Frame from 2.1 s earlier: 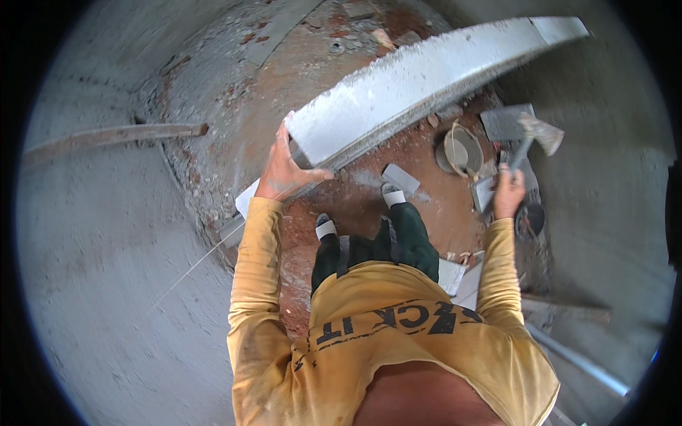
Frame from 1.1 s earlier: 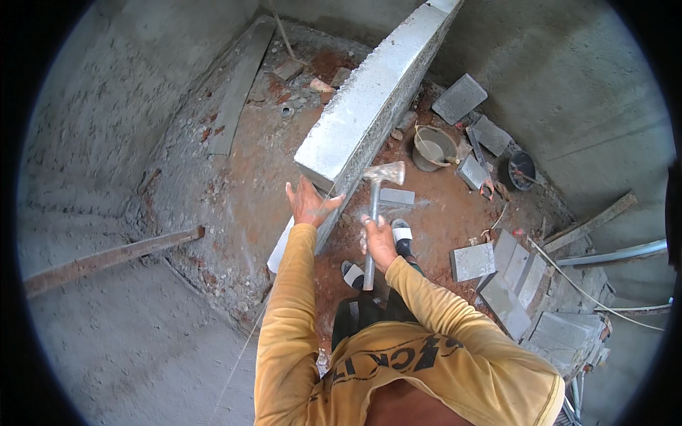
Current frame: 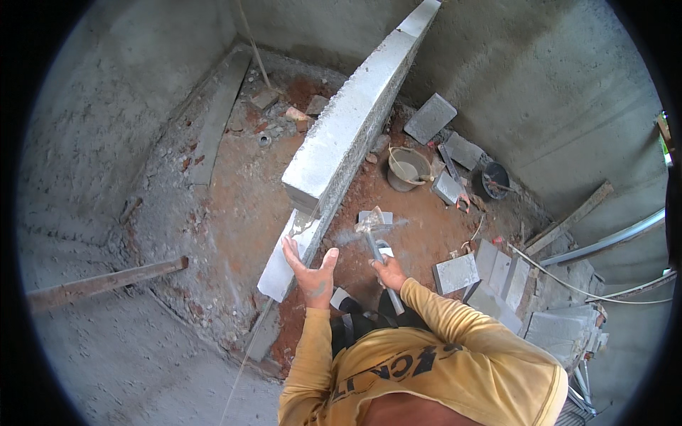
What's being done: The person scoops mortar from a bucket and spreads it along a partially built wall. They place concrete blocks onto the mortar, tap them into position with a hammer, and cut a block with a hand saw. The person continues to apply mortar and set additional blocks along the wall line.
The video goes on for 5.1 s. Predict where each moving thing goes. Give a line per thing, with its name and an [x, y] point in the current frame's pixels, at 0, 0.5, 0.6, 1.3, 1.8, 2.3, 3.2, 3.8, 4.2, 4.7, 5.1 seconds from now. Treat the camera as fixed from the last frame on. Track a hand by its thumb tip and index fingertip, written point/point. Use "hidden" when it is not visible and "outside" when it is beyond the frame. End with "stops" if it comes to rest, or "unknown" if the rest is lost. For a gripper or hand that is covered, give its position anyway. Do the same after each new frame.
hatchet hammer with metal handle: [373, 243] [368, 226] [373, 217] [362, 200] [366, 202] [374, 222] [363, 212] [350, 218] [340, 221] [350, 218] [343, 137]
left hand: [338, 249]/[283, 236] [337, 216]/[282, 192] [334, 212]/[283, 189] [329, 212]/[286, 191] [329, 211]/[289, 189] [343, 230]/[284, 206] [329, 215]/[274, 190] [316, 211]/[269, 194] [315, 211]/[266, 196] [315, 211]/[266, 196] [322, 211]/[275, 192]
right hand: [371, 261]/[373, 265] [364, 245]/[368, 251] [363, 231]/[366, 237] [356, 218]/[357, 225] [359, 220]/[361, 225] [369, 236]/[372, 242] [354, 228]/[356, 232] [339, 233]/[344, 230] [331, 237]/[333, 236] [343, 238]/[345, 234] [370, 189]/[373, 155]

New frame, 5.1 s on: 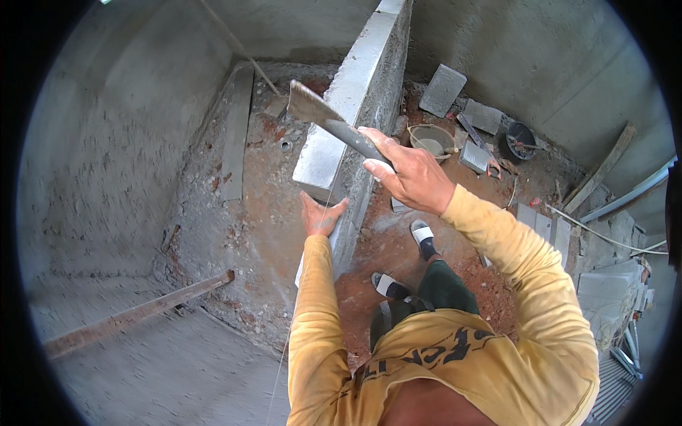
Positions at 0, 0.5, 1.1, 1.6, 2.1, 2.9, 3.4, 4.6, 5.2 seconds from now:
hatchet hammer with metal handle: [338, 128] [339, 156] [343, 138] [348, 128] [381, 198] [343, 213] [383, 195] [493, 310] [512, 271]
left hand: [346, 202]/[299, 192] [350, 199]/[310, 183] [349, 199]/[311, 182] [350, 198]/[306, 181] [300, 200]/[271, 187] [329, 189]/[302, 164] [342, 193]/[291, 172] [327, 371]/[319, 375] [372, 289]/[362, 290]
right hand: [375, 171]/[371, 138] [368, 179]/[364, 149] [372, 158]/[365, 132] [376, 150]/[369, 123] [415, 220]/[409, 197] [368, 226]/[364, 209] [414, 222]/[411, 211] [489, 325]/[496, 322] [510, 285]/[513, 287]

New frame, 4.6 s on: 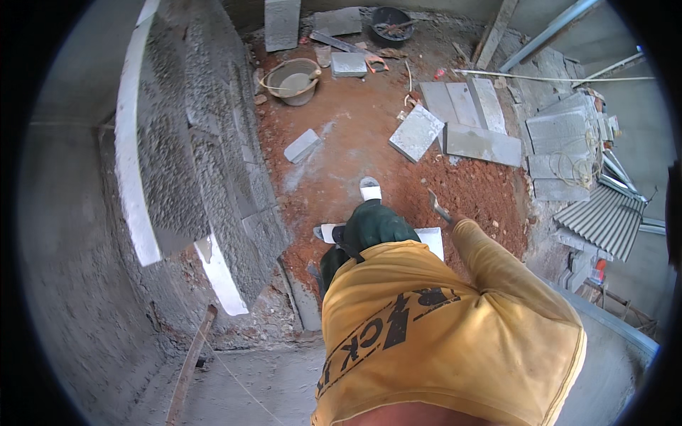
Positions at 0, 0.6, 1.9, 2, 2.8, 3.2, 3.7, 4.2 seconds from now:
hatchet hammer with metal handle: [441, 211] [441, 163] [135, 51] [142, 50] [118, 92] stops
left hand: [326, 347]/[324, 352] [301, 269]/[296, 271] [355, 289]/[362, 294] [378, 282]/[385, 285] [340, 315]/[344, 318] [263, 288]/[266, 292] [296, 199]/[289, 200] [277, 231]/[278, 239]
right hand: [445, 229]/[452, 222] [446, 178]/[452, 178] [131, 60]/[144, 41] [135, 67]/[136, 60] [293, 35]/[300, 30] [454, 207]/[459, 211] [451, 157]/[452, 163] [434, 164]/[437, 169]

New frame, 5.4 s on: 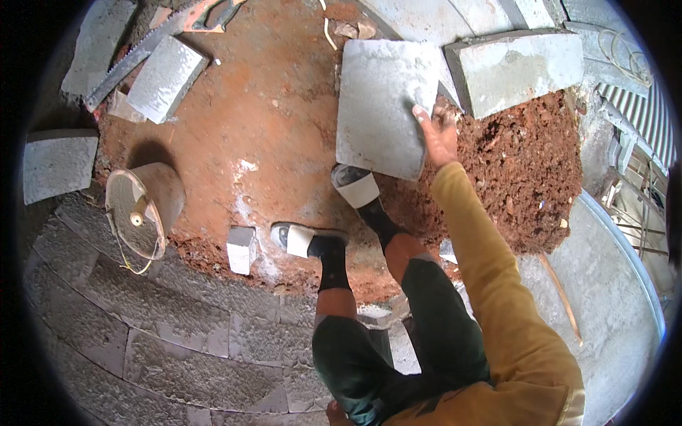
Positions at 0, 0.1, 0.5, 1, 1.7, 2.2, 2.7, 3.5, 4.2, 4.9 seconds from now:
short grey concrete block: [386, 109] [386, 108] [369, 106] outside outside outside outside outside outside outside
left hand: [338, 396]/[336, 395] [337, 394]/[334, 393] [351, 381]/[350, 377] [377, 390]/[381, 375] outside [357, 413]/[344, 408] outside outside/[346, 421] outside/[349, 423] [363, 409]/[363, 404]
right hand: [412, 108]/[437, 111] [410, 108]/[425, 112] [376, 117]/[416, 104] [388, 413]/[312, 409] outside outside outside outside outside outside

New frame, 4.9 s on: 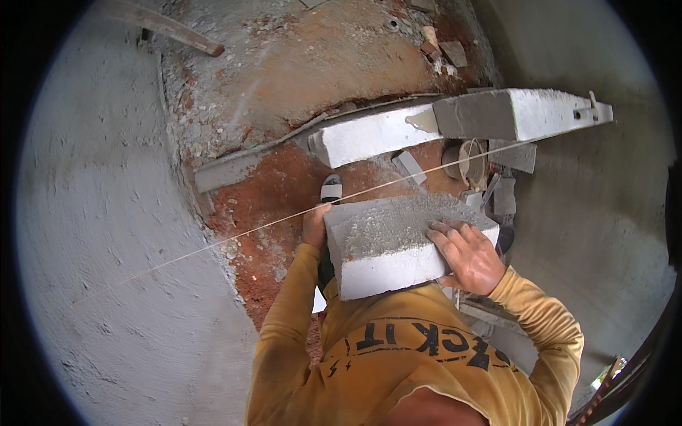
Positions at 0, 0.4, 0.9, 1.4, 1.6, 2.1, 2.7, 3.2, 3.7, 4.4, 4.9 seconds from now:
short grey concrete block: [403, 243] [416, 247] [452, 244] [451, 229] [445, 219] [412, 190] [394, 185] [391, 184] [402, 188] [376, 205] [355, 194]
hand saw with orange handle: [489, 192] [489, 192] [489, 192] [489, 192] [489, 192] [489, 192] [489, 192] [488, 206] [485, 200] [518, 231] [392, 201]
left hand: [325, 205]/[334, 210] [339, 199]/[346, 205] [410, 240]/[401, 241] [454, 215]/[434, 220] [446, 210]/[428, 212] [413, 207]/[395, 189] [396, 191]/[375, 168] [392, 190]/[379, 170] [404, 200]/[387, 181] [373, 209]/[358, 191] [345, 185]/[333, 181]
right hand: [449, 283]/[434, 232] [452, 287]/[450, 244] [451, 263]/[463, 235] [448, 240]/[457, 224] [445, 231]/[455, 218] [465, 244]/[468, 239] [447, 240]/[449, 241] [462, 237]/[466, 239] [462, 232]/[465, 230] [507, 250]/[509, 248] [435, 228]/[436, 217]

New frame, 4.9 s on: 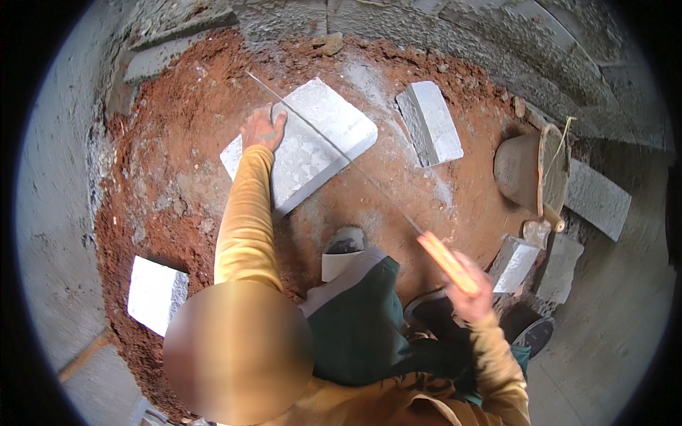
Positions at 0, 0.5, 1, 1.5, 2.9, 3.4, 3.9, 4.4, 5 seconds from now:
hand saw with orange handle: [368, 178] [356, 149] [383, 188] [362, 166] [377, 172] [352, 144] [373, 155] [389, 152] [367, 168]
left hand: [284, 114]/[269, 104] [285, 115]/[269, 107] [283, 115]/[265, 108] [281, 119]/[264, 113] [284, 108]/[272, 111] [286, 107]/[275, 110] [283, 107]/[271, 112] [295, 107]/[282, 107] [300, 92]/[279, 102]
right hand: [448, 282]/[462, 254] [414, 228]/[418, 203] [438, 271]/[441, 246] [427, 260]/[429, 234] [441, 256]/[436, 224] [420, 231]/[417, 201] [434, 255]/[446, 223] [434, 260]/[451, 228] [407, 270]/[423, 238]

